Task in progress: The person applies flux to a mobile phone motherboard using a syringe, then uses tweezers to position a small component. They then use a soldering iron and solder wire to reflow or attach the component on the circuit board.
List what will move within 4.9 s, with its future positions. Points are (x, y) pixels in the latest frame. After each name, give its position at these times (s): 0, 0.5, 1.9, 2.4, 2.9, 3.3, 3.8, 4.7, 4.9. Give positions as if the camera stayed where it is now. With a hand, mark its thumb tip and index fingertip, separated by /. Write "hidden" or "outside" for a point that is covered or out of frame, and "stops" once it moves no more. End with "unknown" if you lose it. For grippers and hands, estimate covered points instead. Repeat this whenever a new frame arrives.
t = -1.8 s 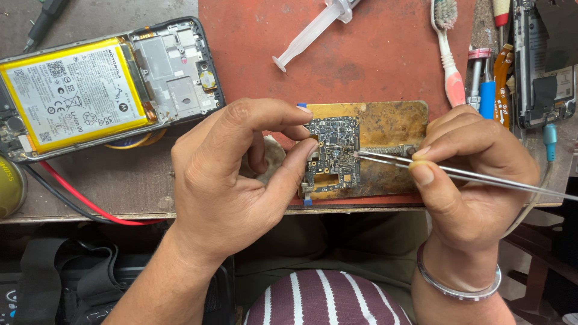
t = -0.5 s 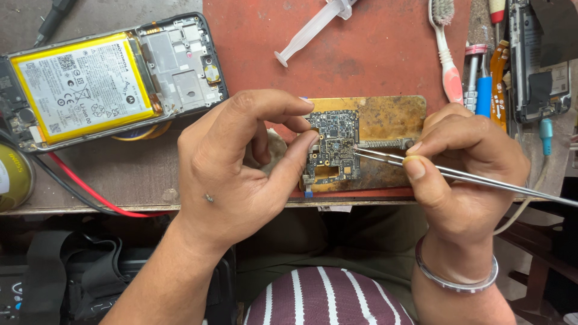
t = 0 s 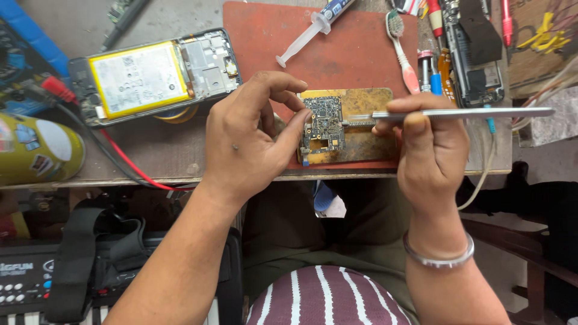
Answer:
long metal tweezers: (456, 114) (442, 119) (438, 122) (438, 124) (434, 131) (429, 141) (426, 146) (432, 143) (432, 143)
right hand: (414, 117)/(399, 105) (399, 122)/(391, 118) (398, 118)/(390, 117) (400, 118)/(391, 118) (396, 122)/(387, 121) (395, 126)/(385, 127) (388, 130)/(383, 125) (399, 126)/(396, 125) (397, 126)/(394, 126)

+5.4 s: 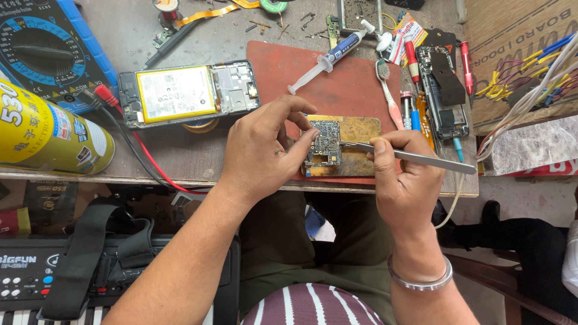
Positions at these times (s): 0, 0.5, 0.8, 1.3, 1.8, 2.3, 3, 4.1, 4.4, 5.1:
long metal tweezers: (410, 157) (412, 154) (410, 157) (409, 161) (406, 167) (413, 158) (398, 174) (430, 173) (441, 178) (445, 178)
right hand: (381, 140)/(379, 144) (386, 140)/(382, 143) (385, 144)/(380, 146) (381, 147)/(378, 148) (379, 153)/(379, 152) (399, 149)/(395, 148) (379, 166)/(383, 159) (416, 160)/(419, 157) (427, 165)/(428, 162) (432, 168)/(435, 163)

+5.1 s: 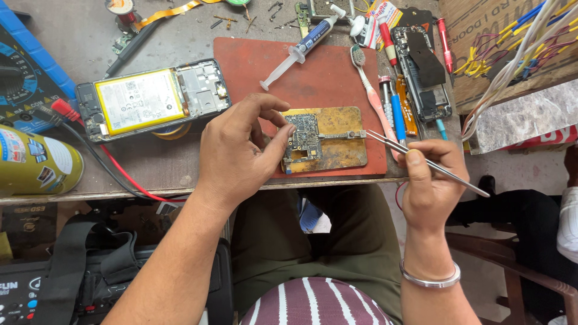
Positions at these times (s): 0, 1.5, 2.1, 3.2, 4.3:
long metal tweezers: (428, 162) (240, 141) (241, 148) (244, 160) (247, 161)
blue-grey soldering iron: hidden outside (504, 147) (369, 6) outside
left hand: (288, 131)/(282, 111) (283, 136)/(284, 126) (285, 140)/(282, 131) (285, 158)/(282, 148) (287, 157)/(284, 149)
right hand: (414, 153)/(417, 147) outside (489, 128)/(486, 112) (350, 5)/outside outside

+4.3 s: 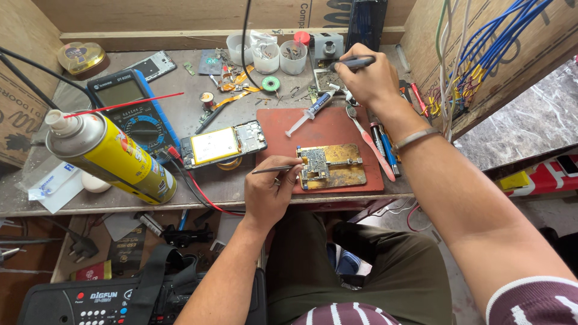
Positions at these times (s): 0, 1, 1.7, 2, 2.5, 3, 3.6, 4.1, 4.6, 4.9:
long metal tweezers: (275, 169) (266, 165) (199, 209) (164, 237) (117, 240) (320, 230) (529, 220) outside hidden hidden
blue-grey soldering iron: (355, 62) (426, 157) (427, 161) (427, 163) (426, 154) (426, 163) (439, 176) (438, 174) (428, 152) (428, 150)
black strap harness with mount: (167, 280) (167, 280) (167, 280) (150, 279) (174, 259) (525, 292) (569, 309) outside outside outside
left hand: (300, 166)/(298, 161) (298, 163)/(295, 160) (226, 222)/(224, 226) (209, 263)/(164, 258) (159, 265)/(140, 276) (522, 292)/(505, 242) outside outside (575, 78)/(542, 63) (552, 62)/(533, 48)
right hand: (337, 65)/(344, 62) (417, 147)/(417, 135) (416, 150)/(412, 136) (416, 152)/(411, 139) (414, 145)/(410, 132) (415, 154)/(414, 142) (425, 158)/(424, 146) (423, 155)/(423, 144) (420, 156)/(418, 146) (425, 147)/(422, 136)

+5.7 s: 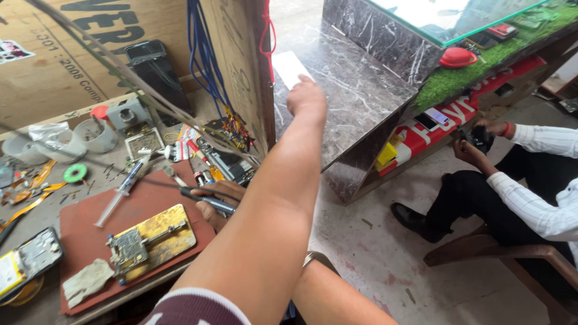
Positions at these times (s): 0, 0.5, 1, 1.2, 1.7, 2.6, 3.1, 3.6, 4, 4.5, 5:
long metal tweezers: hidden hidden (398, 128) (394, 175) (91, 312) (41, 273) (30, 296) (27, 286) (31, 284) (39, 281) (37, 282)
blue-grey soldering iron: (212, 202) (212, 202) (210, 207) (212, 209) (212, 207) (217, 208) (190, 227) (188, 201) (137, 129) (135, 134) (132, 130)
white rectangular card: (291, 70) (305, 77) (336, 138) (336, 138) (336, 138) hidden hidden hidden hidden hidden hidden
left hand: (308, 83)/(296, 66) (324, 98)/(321, 97) (386, 154)/(388, 130) (367, 212)/(385, 170) outside/(86, 313) (74, 267)/(70, 258) (76, 271)/(64, 264) (66, 270)/(55, 265) (68, 271)/(59, 265) (71, 271)/(63, 263) (66, 272)/(57, 264)
right hand: (200, 205)/(196, 190) (201, 207)/(196, 194) (190, 208)/(188, 197) (187, 207)/(185, 195) (195, 209)/(191, 197) (198, 204)/(205, 190) (175, 228)/(190, 215) (165, 200)/(170, 185) (115, 139)/(122, 129) (109, 137)/(123, 131) (110, 134)/(121, 129)

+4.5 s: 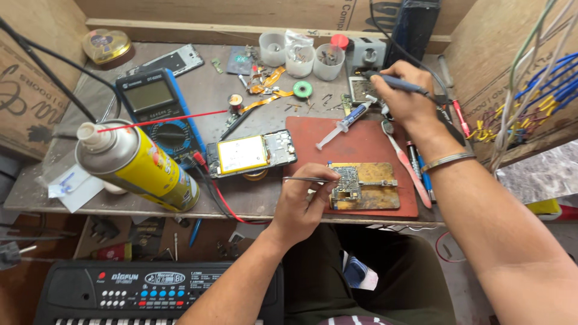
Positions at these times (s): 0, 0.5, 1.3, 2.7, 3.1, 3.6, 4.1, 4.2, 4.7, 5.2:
long metal tweezers: (307, 179) (308, 179) (307, 180) (307, 194) (291, 201) (287, 207) (298, 219) (288, 217) (237, 252) (245, 157)
blue-grey soldering iron: (396, 82) (395, 76) (395, 75) (462, 193) (466, 196) (464, 194) (471, 197) stops
left hand: (330, 183)/(334, 176) (329, 183)/(333, 175) (332, 184)/(334, 176) (337, 192)/(337, 186) (322, 197)/(316, 195) (313, 205)/(305, 202) (318, 216)/(320, 213) (305, 223)/(312, 217) (250, 267)/(253, 270) (273, 191)/(250, 154)
right hand: (373, 74)/(382, 73) (373, 71)/(381, 70) (374, 73)/(381, 68) (442, 179)/(453, 170) (445, 186)/(454, 179) (445, 187)/(453, 178) (439, 183)/(445, 176) stops

